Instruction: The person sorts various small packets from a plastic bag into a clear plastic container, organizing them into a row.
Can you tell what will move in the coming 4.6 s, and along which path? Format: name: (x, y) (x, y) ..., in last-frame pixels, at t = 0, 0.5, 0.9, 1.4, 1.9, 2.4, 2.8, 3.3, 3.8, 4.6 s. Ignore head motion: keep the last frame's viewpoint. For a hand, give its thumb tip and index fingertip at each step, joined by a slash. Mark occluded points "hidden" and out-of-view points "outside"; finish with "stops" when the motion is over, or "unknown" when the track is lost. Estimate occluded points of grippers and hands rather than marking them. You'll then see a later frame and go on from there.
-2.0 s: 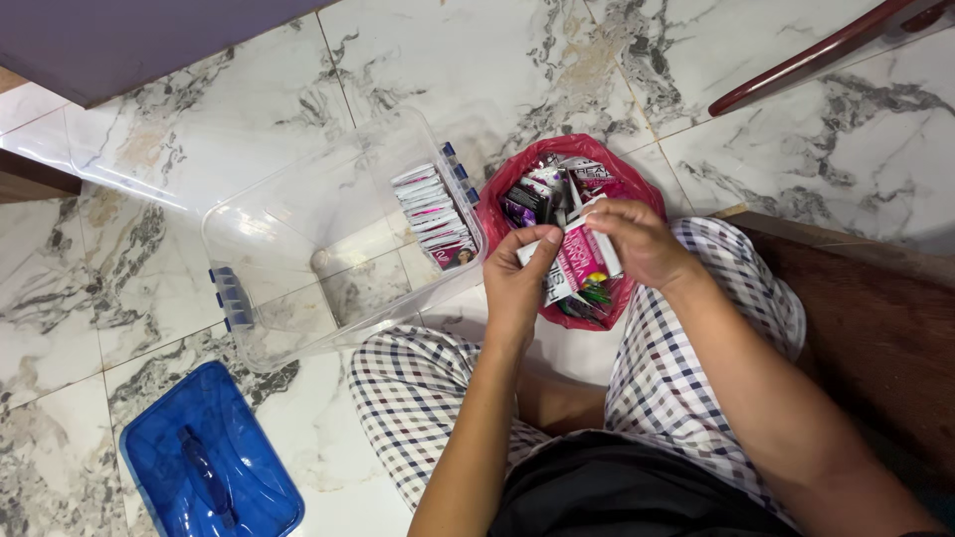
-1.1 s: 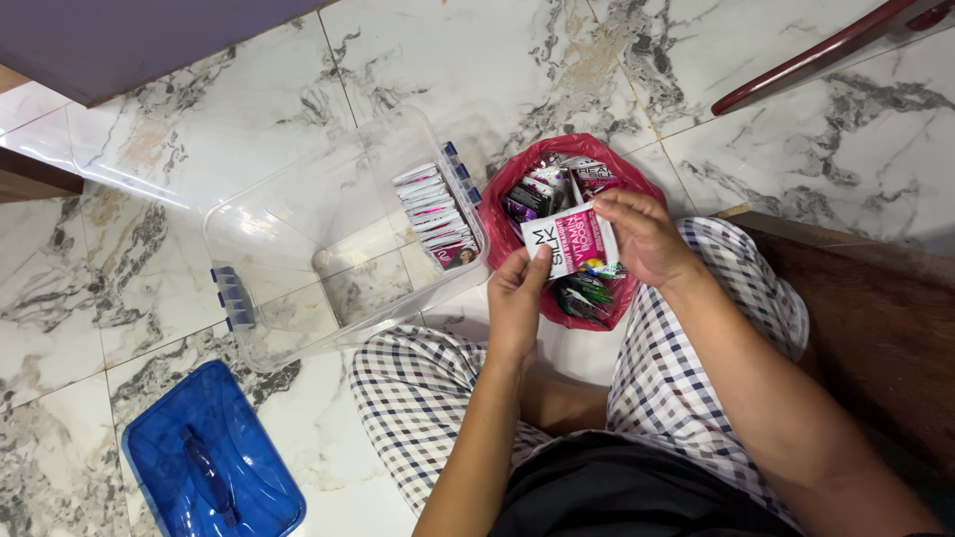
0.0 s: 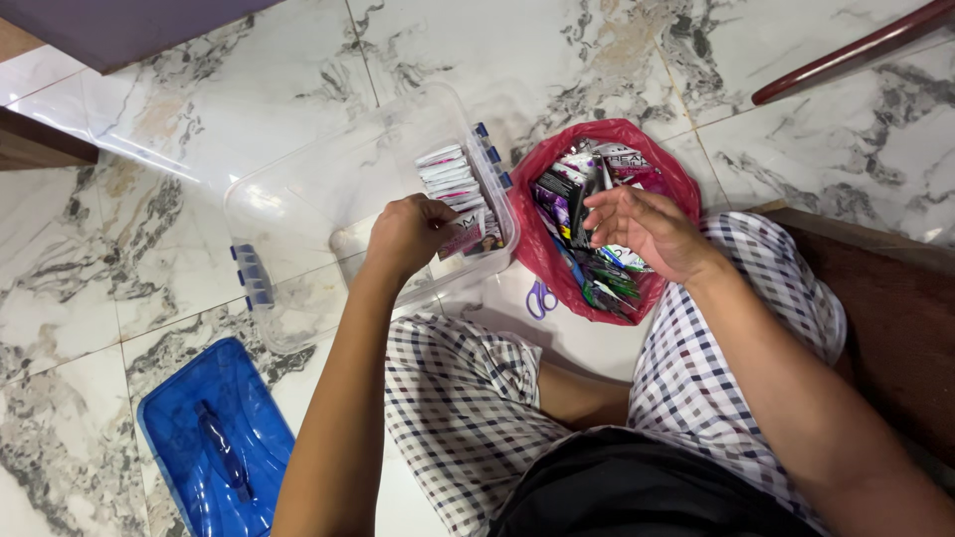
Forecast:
white and pink Cream Silk sachet: (463, 230) (483, 232) (483, 234) (484, 234) (487, 238) (487, 237) (491, 237) (492, 239) (485, 231) (474, 240)
left hand: (452, 230)/(454, 218) (463, 243)/(468, 235) (463, 246)/(468, 240) (470, 248)/(470, 243) (472, 248)/(471, 244) (473, 250)/(466, 242) (476, 275)/(494, 275) (473, 273)/(513, 269) (472, 273)/(510, 250) (468, 268)/(496, 264)
right hand: (630, 194)/(592, 205) (627, 193)/(591, 207) (621, 194)/(589, 206) (618, 194)/(586, 207) (618, 194)/(586, 209) (621, 195)/(589, 207) (620, 196)/(590, 209) (623, 207)/(595, 216) (618, 210)/(593, 218) (610, 215)/(591, 219)

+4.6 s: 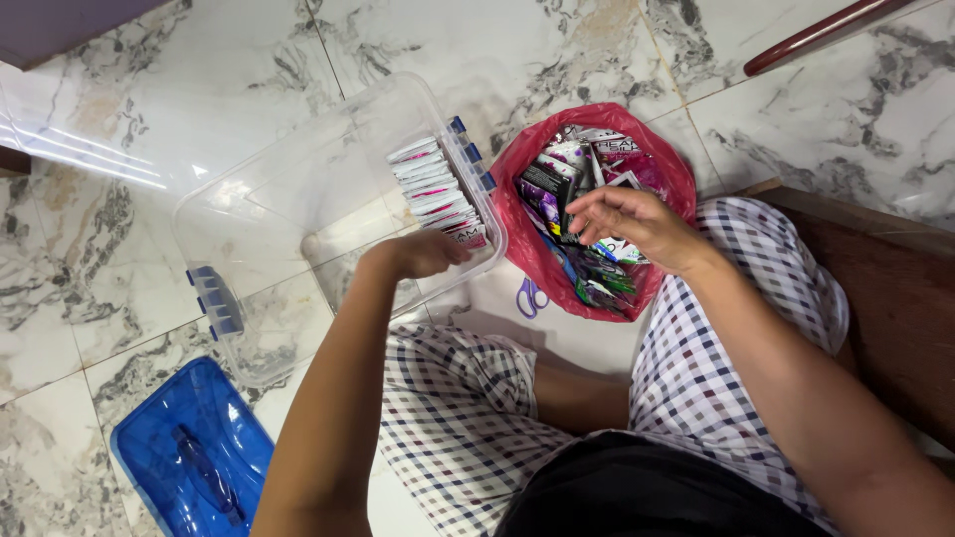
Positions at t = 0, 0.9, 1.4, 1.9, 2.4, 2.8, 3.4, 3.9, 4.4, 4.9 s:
left hand: (439, 265)/(469, 258) (553, 275)/(550, 249) (559, 297)/(554, 261) (559, 299)/(553, 258) (549, 289)/(538, 250) (553, 291)/(540, 256) (553, 292)/(544, 258) (540, 281)/(531, 275) (528, 277)/(529, 277) (541, 278)/(534, 266)
right hand: (595, 210)/(573, 212) (600, 180)/(593, 179) (600, 195)/(602, 179) (592, 239)/(596, 185) (589, 227)/(602, 195) (568, 250)/(585, 206) (566, 246)/(571, 237) (549, 259)/(555, 253) (569, 229)/(570, 230) (632, 192)/(630, 192)

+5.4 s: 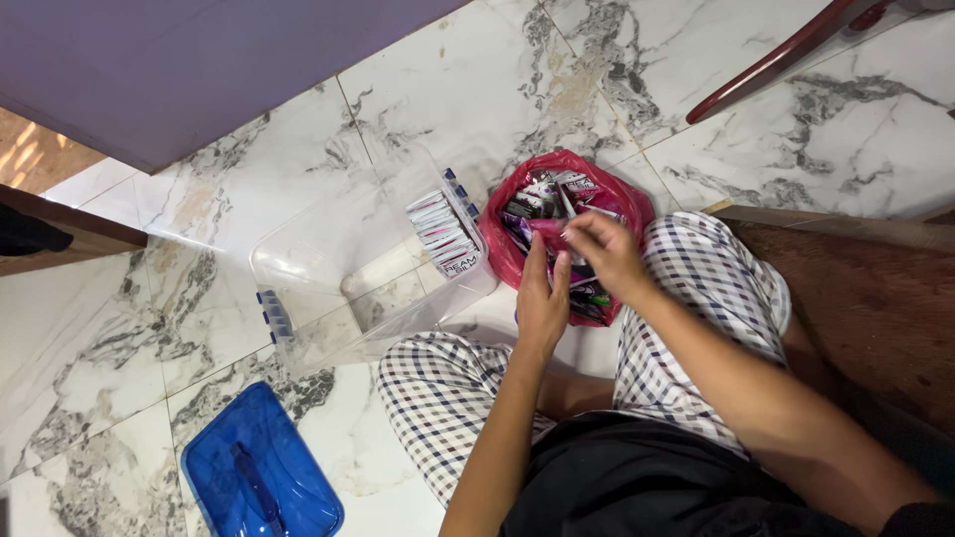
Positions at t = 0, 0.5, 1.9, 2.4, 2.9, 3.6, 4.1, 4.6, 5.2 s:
magenta sachet with woman's portrait: (549, 233) (539, 242) (478, 232) (422, 244) (462, 262) (470, 267) (475, 271) stops
left hand: (564, 252)/(535, 228) (520, 254)/(532, 242) (451, 241)/(451, 235) (407, 244)/(405, 239) (443, 261)/(447, 254) (458, 266)/(456, 267) (466, 270)/(461, 270) stops

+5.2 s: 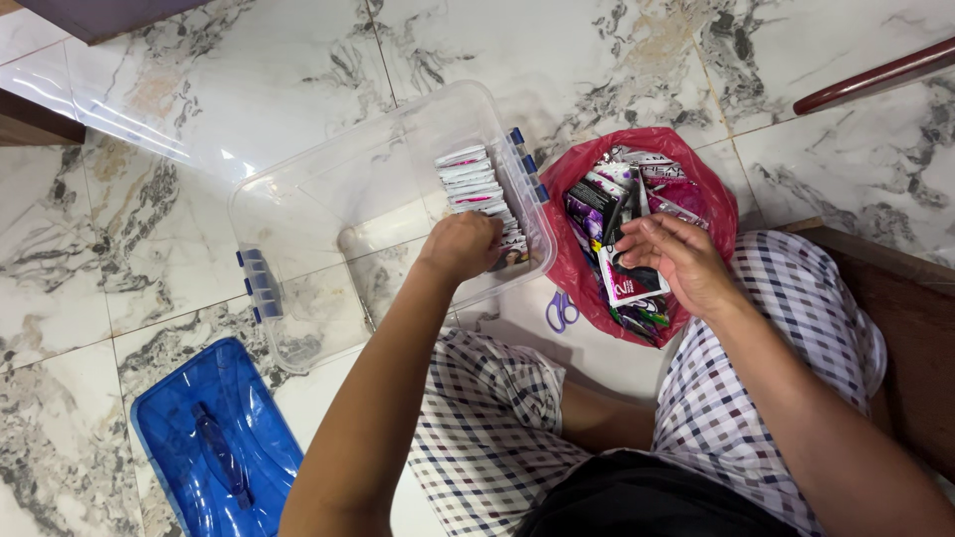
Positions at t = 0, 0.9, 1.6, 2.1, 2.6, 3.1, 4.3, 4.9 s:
left hand: (498, 248)/(492, 242) (487, 284)/(523, 256) (486, 273)/(523, 252) (476, 214)/(475, 196) (481, 219)/(464, 197) (480, 217)/(459, 194) (486, 220)/(473, 205) (578, 286)/(580, 268)
right hand: (651, 225)/(629, 232) (662, 229)/(638, 236) (659, 229)/(637, 236) (650, 218)/(639, 222) (617, 244)/(624, 220) (608, 265)/(623, 218) (638, 228)/(631, 222) (653, 248)/(642, 232)

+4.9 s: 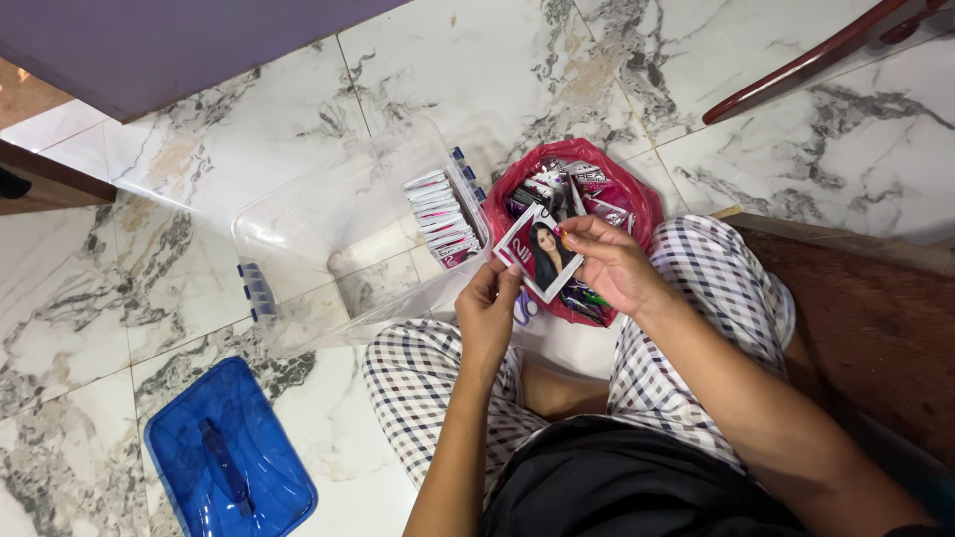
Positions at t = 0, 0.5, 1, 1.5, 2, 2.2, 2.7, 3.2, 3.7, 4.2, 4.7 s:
white-edged pink sachet with woman's portrait: (540, 252) (547, 259) (587, 228) (591, 229) (579, 270) (566, 274) (451, 201) (449, 244) (459, 254) (462, 261) (465, 268)
white-edged pink sachet with woman's portrait: (536, 255) (528, 256) (547, 270) (565, 266) stops
left hand: (514, 268)/(519, 258) (522, 271)/(521, 276) (541, 273)/(535, 287) (549, 273)/(538, 255) (550, 269)/(544, 256) (538, 276)/(537, 269) (419, 217)/(415, 203) (422, 242)/(423, 236) (444, 251)/(443, 246) (450, 264)/(450, 257) (453, 271)/(454, 265)
right hand: (574, 237)/(564, 226) (559, 250)/(559, 224) (608, 212)/(612, 206) (605, 210)/(606, 205) (574, 247)/(570, 243) (571, 245)/(563, 240) (576, 239)/(565, 238) (570, 243)/(559, 244) (564, 247)/(552, 248) stops

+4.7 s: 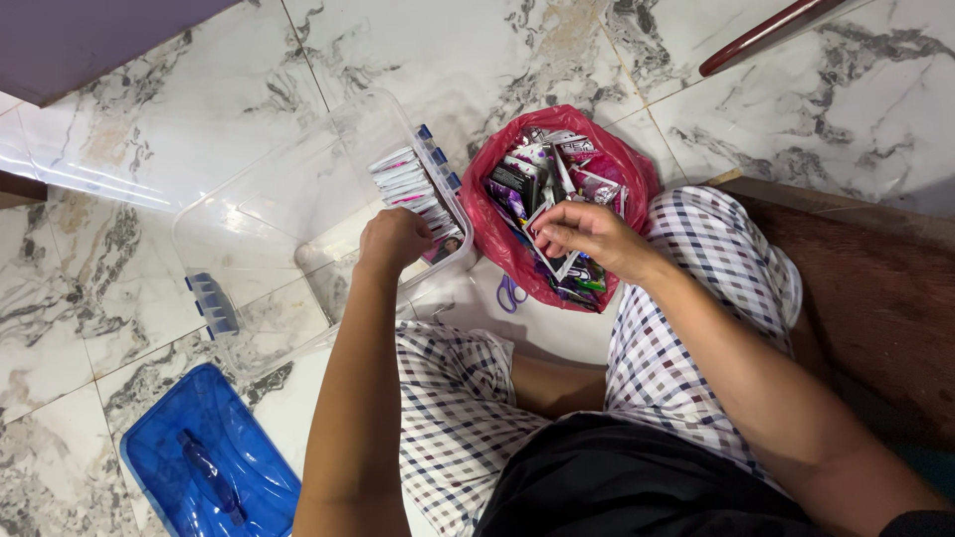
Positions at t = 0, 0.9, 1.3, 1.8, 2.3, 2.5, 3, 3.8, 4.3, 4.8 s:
left hand: (428, 247)/(428, 240) (427, 249)/(431, 244) (427, 249)/(432, 244) (430, 249)/(433, 242) (439, 263)/(463, 259) (464, 269)/(460, 272) (459, 258)/(468, 255) (416, 215)/(418, 219) (499, 272)/(498, 252) (513, 288)/(508, 272)
right hand: (549, 231)/(535, 230) (550, 233)/(535, 232) (550, 234)/(536, 233) (551, 234)/(537, 233) (556, 233)/(541, 231) (557, 231)/(542, 230) (556, 231)/(542, 231) (564, 210)/(557, 216) (556, 214)/(557, 206) (549, 232)/(559, 202)

